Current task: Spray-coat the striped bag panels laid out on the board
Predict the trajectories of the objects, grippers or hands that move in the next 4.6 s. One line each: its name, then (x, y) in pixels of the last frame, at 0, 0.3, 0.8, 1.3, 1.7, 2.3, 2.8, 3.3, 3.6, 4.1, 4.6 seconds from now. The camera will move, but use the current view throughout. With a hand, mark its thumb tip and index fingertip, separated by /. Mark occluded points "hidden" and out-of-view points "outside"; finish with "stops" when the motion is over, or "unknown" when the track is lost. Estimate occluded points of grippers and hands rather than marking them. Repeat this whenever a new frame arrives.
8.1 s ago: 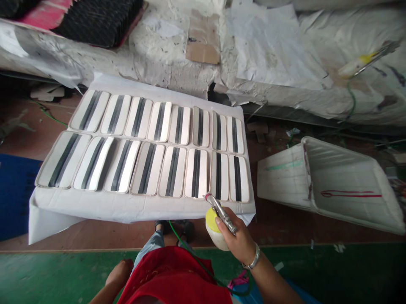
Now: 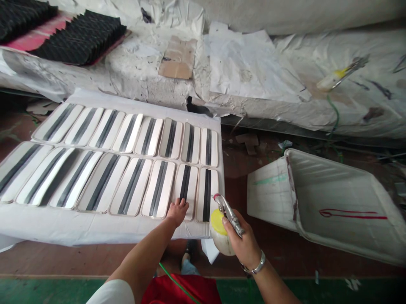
spray gun with yellow-lidded cup: (225, 223) (218, 219) (217, 217) (212, 219) (209, 221) (200, 233) (193, 255) (189, 277) (188, 288) (209, 296) (222, 284)
left hand: (184, 211)/(188, 205) (185, 214)/(187, 204) (171, 205)/(170, 199) (168, 209)/(166, 201) (168, 211)/(166, 201) (167, 213)/(164, 203) (154, 207)/(161, 199) (151, 203)/(160, 197) (153, 203)/(160, 197) (152, 204)/(160, 197) (154, 229)/(156, 225)
right hand: (224, 219)/(222, 213) (218, 215)/(216, 214) (216, 214)/(214, 212) (211, 216)/(209, 213) (207, 217)/(205, 213) (199, 230)/(198, 228) (191, 251)/(189, 246) (186, 277)/(184, 267) (185, 289)/(183, 278) (207, 296)/(204, 279) (219, 276)/(215, 266)

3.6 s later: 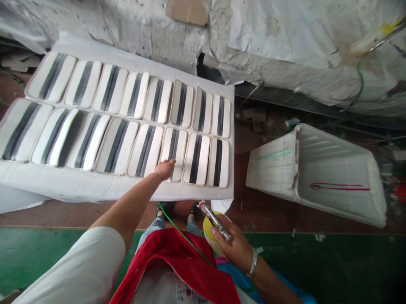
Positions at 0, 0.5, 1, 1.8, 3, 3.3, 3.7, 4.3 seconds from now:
spray gun with yellow-lidded cup: (216, 227) (232, 233) (243, 225) (251, 186) (254, 198) (255, 201) (246, 217) (243, 189)
left hand: (168, 169)/(174, 164) (168, 169)/(174, 164) (172, 190)/(174, 187) (176, 226)/(172, 230) (160, 244)/(162, 239) stops
right hand: (213, 227)/(209, 221) (231, 232)/(226, 222) (241, 220)/(236, 214) (251, 182)/(247, 181) unknown

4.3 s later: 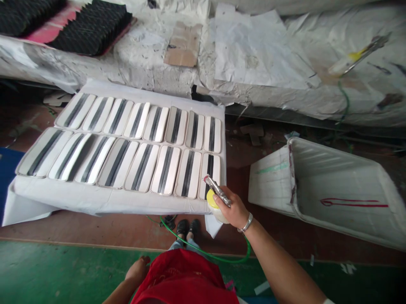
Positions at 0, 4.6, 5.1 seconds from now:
spray gun with yellow-lidded cup: (217, 198) (249, 208) (249, 228)
right hand: (216, 195)/(214, 195) (250, 202)/(248, 201) (249, 222)/(245, 218)

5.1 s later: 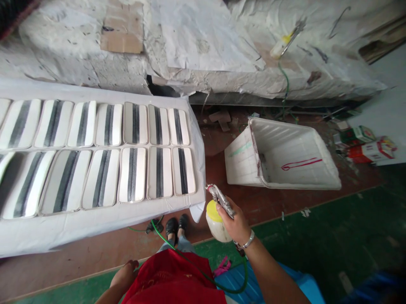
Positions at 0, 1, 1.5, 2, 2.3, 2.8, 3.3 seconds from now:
spray gun with yellow-lidded cup: (219, 210) (229, 250) (219, 253) (217, 249) (212, 239) (209, 209) (212, 216)
left hand: (137, 269)/(138, 268) (146, 281)/(146, 277) (148, 283)/(148, 280) (146, 282)/(148, 277) (143, 279)/(144, 275) (141, 277)/(142, 273) (141, 275)/(141, 271)
right hand: (218, 205)/(215, 202) (227, 246)/(224, 241) (218, 253)/(213, 246) (217, 249)/(211, 241) (210, 237)/(205, 226) (208, 205)/(205, 202) (210, 211)/(208, 209)

